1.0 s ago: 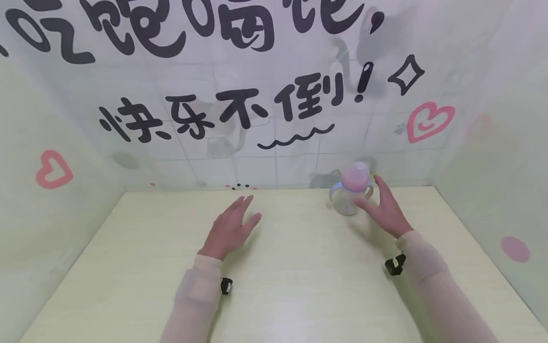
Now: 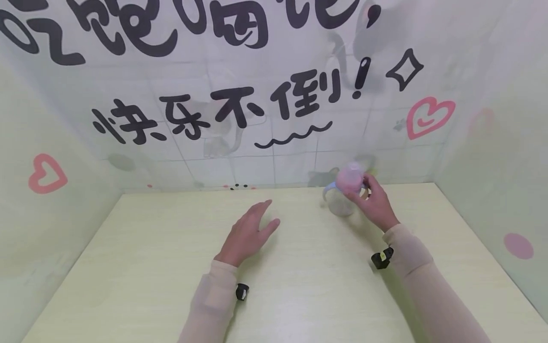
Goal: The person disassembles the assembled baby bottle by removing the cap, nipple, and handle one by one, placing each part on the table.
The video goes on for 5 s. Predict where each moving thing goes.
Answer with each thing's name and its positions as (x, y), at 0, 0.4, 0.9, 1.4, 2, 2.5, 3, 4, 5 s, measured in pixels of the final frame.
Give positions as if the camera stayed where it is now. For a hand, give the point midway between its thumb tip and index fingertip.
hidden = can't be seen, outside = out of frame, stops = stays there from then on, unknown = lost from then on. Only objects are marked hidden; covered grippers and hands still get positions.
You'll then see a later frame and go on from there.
clear baby bottle body: (341, 203) (334, 209) (321, 217) (313, 220) (313, 223) (310, 222) (313, 231) (313, 237) (308, 233)
clear dome bottle cap: (352, 173) (343, 179) (330, 187) (322, 192) (320, 195) (323, 195) (332, 197) (334, 200) (348, 194)
pink nipple collar with straw: (349, 181) (341, 187) (328, 195) (321, 200) (319, 203) (321, 201) (328, 206) (328, 209) (321, 207)
blue bottle handle ring: (345, 189) (337, 194) (324, 202) (318, 207) (317, 209) (316, 209) (322, 214) (322, 217) (316, 214)
left hand: (267, 210) (282, 210) (300, 211) (309, 212) (308, 212) (309, 212) (312, 219) (312, 226) (307, 223)
right hand: (343, 182) (334, 188) (322, 197) (314, 202) (312, 203) (314, 202) (327, 196) (325, 202) (341, 196)

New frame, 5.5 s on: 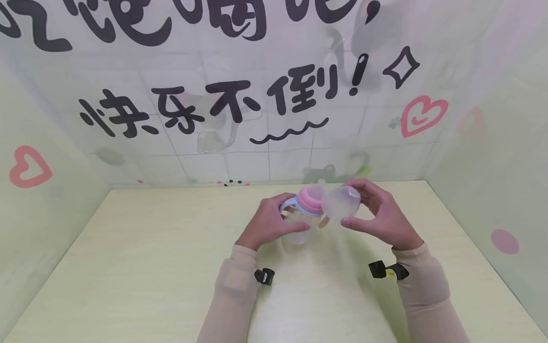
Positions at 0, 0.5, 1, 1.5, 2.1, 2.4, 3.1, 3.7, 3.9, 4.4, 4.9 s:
clear baby bottle body: (299, 225) (295, 221) (294, 219) (291, 216) (290, 215) (291, 215) (296, 219) stops
clear dome bottle cap: (342, 202) (331, 230) (324, 242) (312, 248) stops
pink nipple collar with straw: (311, 198) (306, 194) (303, 192) (299, 191) (297, 189) (297, 188) (304, 192) (310, 198) stops
blue bottle handle ring: (307, 207) (302, 203) (299, 201) (296, 199) (294, 198) (294, 198) (301, 202) (303, 205) stops
left hand: (298, 214) (293, 210) (291, 208) (288, 205) (286, 204) (286, 204) (292, 208) (294, 210) (295, 210) stops
right hand: (334, 205) (319, 233) (314, 243) (303, 248) (299, 250) (299, 250) (315, 200) (307, 198) stops

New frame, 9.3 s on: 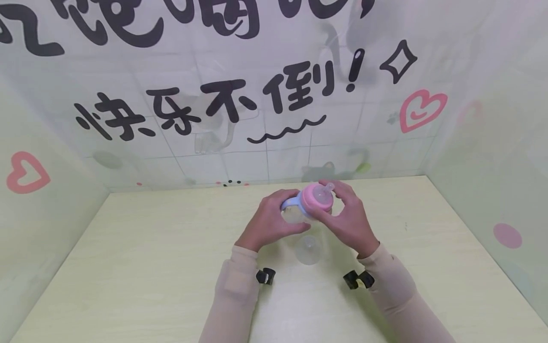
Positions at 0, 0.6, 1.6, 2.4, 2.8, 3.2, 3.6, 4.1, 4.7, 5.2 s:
clear baby bottle body: (297, 216) (298, 216) (300, 214) (300, 214) (299, 215) (298, 213) (293, 209) stops
pink nipple collar with straw: (318, 198) (322, 195) (340, 184) (354, 179) (360, 178) (370, 174) (360, 183) (343, 205) (338, 211) (342, 212)
left hand: (299, 210) (300, 211) (299, 211) (298, 211) (297, 211) (295, 211) (289, 207) stops
right hand: (305, 197) (310, 192) (329, 182) (342, 176) (350, 175) (359, 173) (348, 182) (329, 205) (324, 214) (327, 213)

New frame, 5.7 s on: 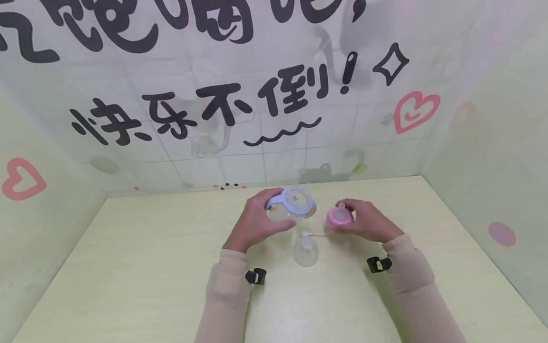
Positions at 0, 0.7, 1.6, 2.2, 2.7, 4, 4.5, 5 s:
pink nipple collar with straw: (340, 218) (341, 226) (342, 227) hidden hidden (343, 229) stops
blue bottle handle ring: (296, 201) (296, 201) (296, 200) (298, 201) (302, 204) (313, 194) (322, 182) (323, 179)
right hand: (327, 221) (330, 226) (329, 220) (313, 208) (305, 208) (317, 200) (325, 191) (326, 193)

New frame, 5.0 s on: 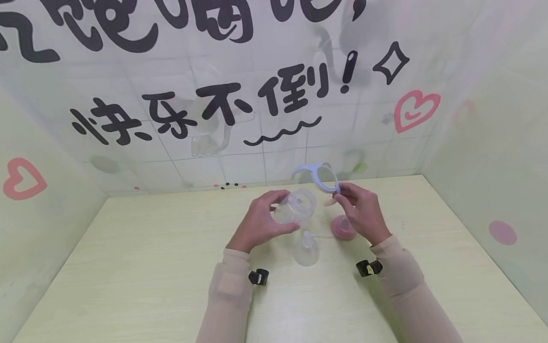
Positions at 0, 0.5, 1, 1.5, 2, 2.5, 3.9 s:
clear baby bottle body: (292, 210) (292, 210) (292, 209) (293, 209) (293, 209) (292, 209) (281, 220)
blue bottle handle ring: (324, 178) (315, 190) (307, 198) (305, 201) (305, 201) (304, 202) (300, 204)
left hand: (287, 210) (287, 209) (287, 209) (287, 209) (287, 209) (287, 209) (273, 218)
right hand: (327, 192) (319, 203) (312, 209) (312, 210) (312, 209) (311, 210) (284, 214)

